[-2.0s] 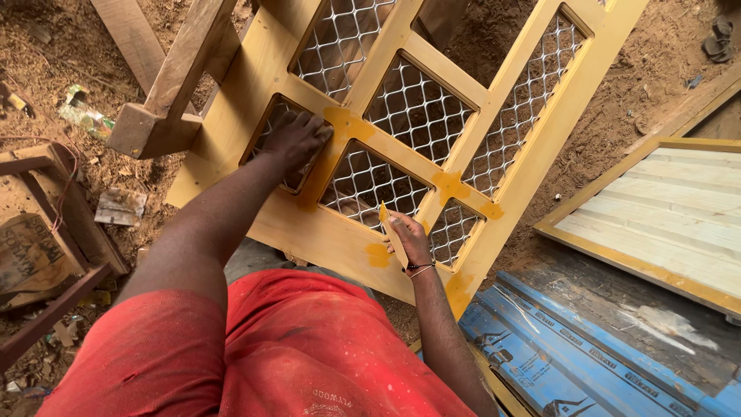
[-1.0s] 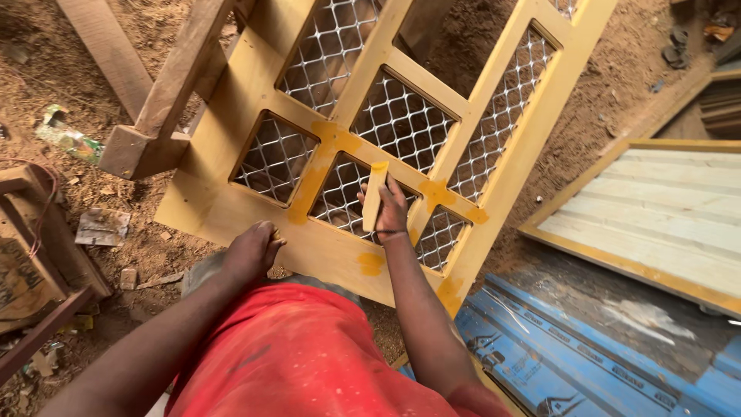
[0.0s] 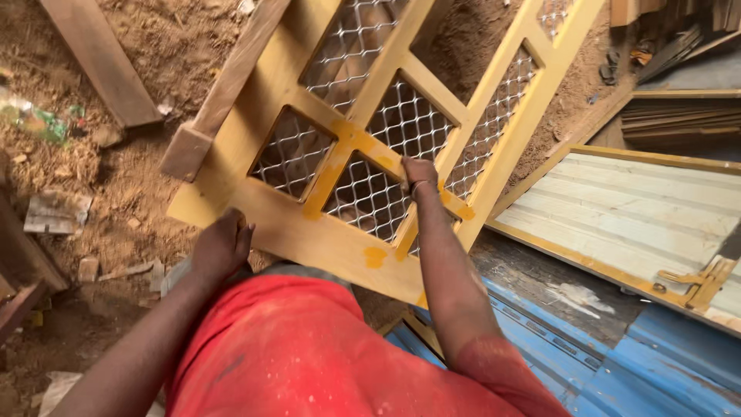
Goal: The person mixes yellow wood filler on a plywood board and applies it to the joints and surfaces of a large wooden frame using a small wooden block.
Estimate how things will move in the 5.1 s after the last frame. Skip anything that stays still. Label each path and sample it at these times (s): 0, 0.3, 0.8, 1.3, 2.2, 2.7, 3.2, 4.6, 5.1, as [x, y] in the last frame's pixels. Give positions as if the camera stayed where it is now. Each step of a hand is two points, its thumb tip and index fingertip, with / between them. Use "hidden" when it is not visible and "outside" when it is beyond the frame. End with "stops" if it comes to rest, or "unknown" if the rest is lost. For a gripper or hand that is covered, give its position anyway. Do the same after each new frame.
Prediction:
small flat wooden block with yellow filler on its tip: [405, 176] [395, 169] [341, 191] [363, 268] [337, 305] [289, 281] [221, 232] [225, 221] [246, 201]
left hand: [252, 230]/[242, 226] [229, 229]/[219, 227] [211, 228]/[204, 224] [309, 290]/[316, 271] [160, 289]/[129, 270] [196, 241]/[182, 214] [123, 259]/[111, 258] [188, 271]/[177, 264] [190, 274]/[183, 267]
right hand: [405, 157]/[402, 169] [395, 151]/[396, 159] [341, 172]/[327, 172] [371, 254]/[362, 243] [357, 295]/[332, 283] [301, 272]/[288, 258] [237, 248]/[213, 229] [231, 231]/[216, 213] [253, 214]/[239, 191]

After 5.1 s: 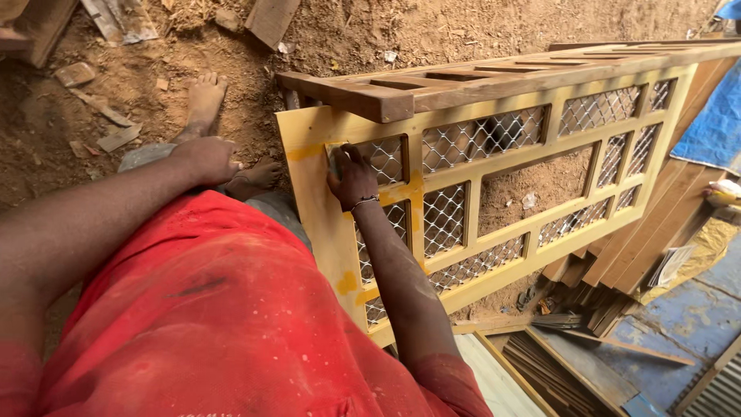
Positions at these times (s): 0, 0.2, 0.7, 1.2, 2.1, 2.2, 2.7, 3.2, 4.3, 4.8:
small flat wooden block with yellow filler on its tip: [336, 161] [345, 164] [310, 162] [297, 173] [304, 151] [309, 132] [299, 145] [315, 193] [404, 183] [423, 134]
left hand: [238, 166]/[230, 155] [240, 162]/[229, 151] [234, 141]/[227, 131] [233, 120]/[221, 112] [235, 121]/[222, 118] [234, 114]/[224, 108] [226, 112]/[209, 110] [227, 112]/[223, 102] [328, 159]/[320, 164] [343, 162]/[336, 161]
right hand: [331, 173]/[338, 151] [336, 167]/[347, 146] [312, 136]/[319, 146] [293, 160]/[294, 155] [303, 130]/[309, 137] [302, 132]/[316, 119] [306, 121]/[308, 134] [319, 181]/[317, 178] [418, 177]/[415, 165] [419, 147]/[421, 131]

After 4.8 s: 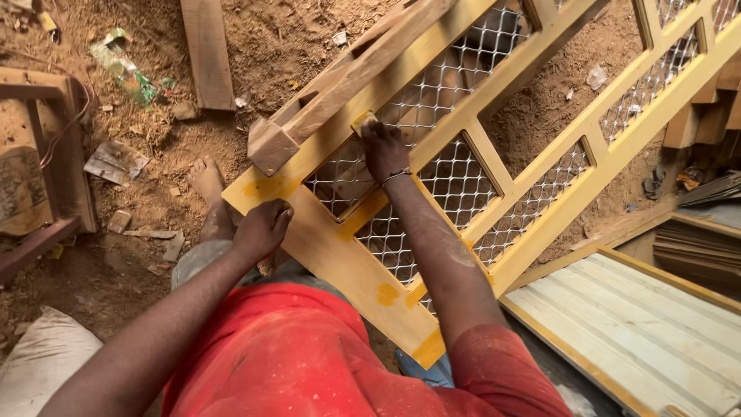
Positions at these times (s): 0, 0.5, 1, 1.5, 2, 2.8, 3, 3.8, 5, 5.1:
small flat wooden block with yellow filler on its tip: [366, 127] [354, 133] [353, 145] [378, 143] [377, 134] [386, 156] [379, 164] [382, 110] [385, 96] [386, 91]
left hand: [289, 213]/[286, 213] [285, 200]/[283, 199] [287, 198]/[287, 196] [275, 190]/[275, 186] [282, 197]/[281, 195] [280, 213]/[278, 208] [286, 215]/[276, 208] [312, 224]/[295, 233] [265, 202]/[250, 211] [263, 203]/[249, 215]
right hand: [370, 141]/[361, 125] [352, 131]/[362, 135] [350, 149]/[357, 147] [370, 144]/[380, 146] [374, 137]/[381, 136] [385, 142]/[379, 132] [387, 152]/[376, 144] [381, 118]/[382, 98] [378, 95]/[381, 77] [382, 92]/[385, 75]

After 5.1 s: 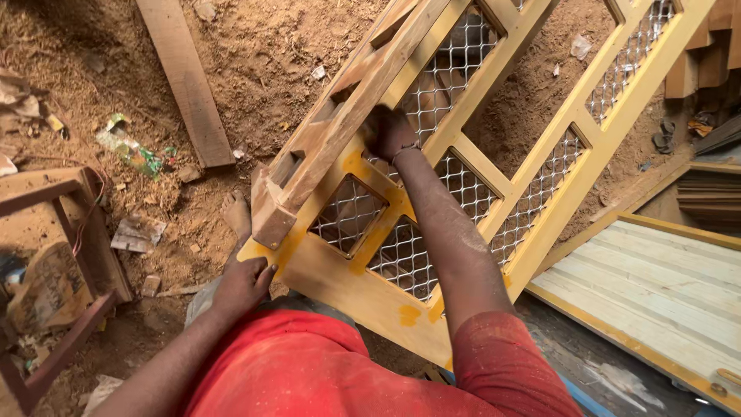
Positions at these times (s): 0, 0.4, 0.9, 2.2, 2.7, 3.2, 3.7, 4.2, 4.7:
small flat wooden block with yellow filler on its tip: [368, 134] [382, 182] [393, 325] outside outside [536, 397] [587, 329] [608, 250] [595, 214]
left hand: [274, 267]/[264, 279] [297, 268]/[286, 268] [327, 282]/[320, 275] outside [400, 404]/[392, 402] [478, 392]/[475, 390] [568, 343]/[558, 343] [589, 274]/[576, 278] [524, 278]/[522, 271]
right hand: [364, 137]/[365, 120] [381, 191]/[387, 178] [386, 330]/[393, 313] outside/[417, 411] outside/[469, 403] [549, 392]/[532, 377] [602, 326]/[584, 316] [619, 242]/[600, 241] [604, 204]/[581, 205]

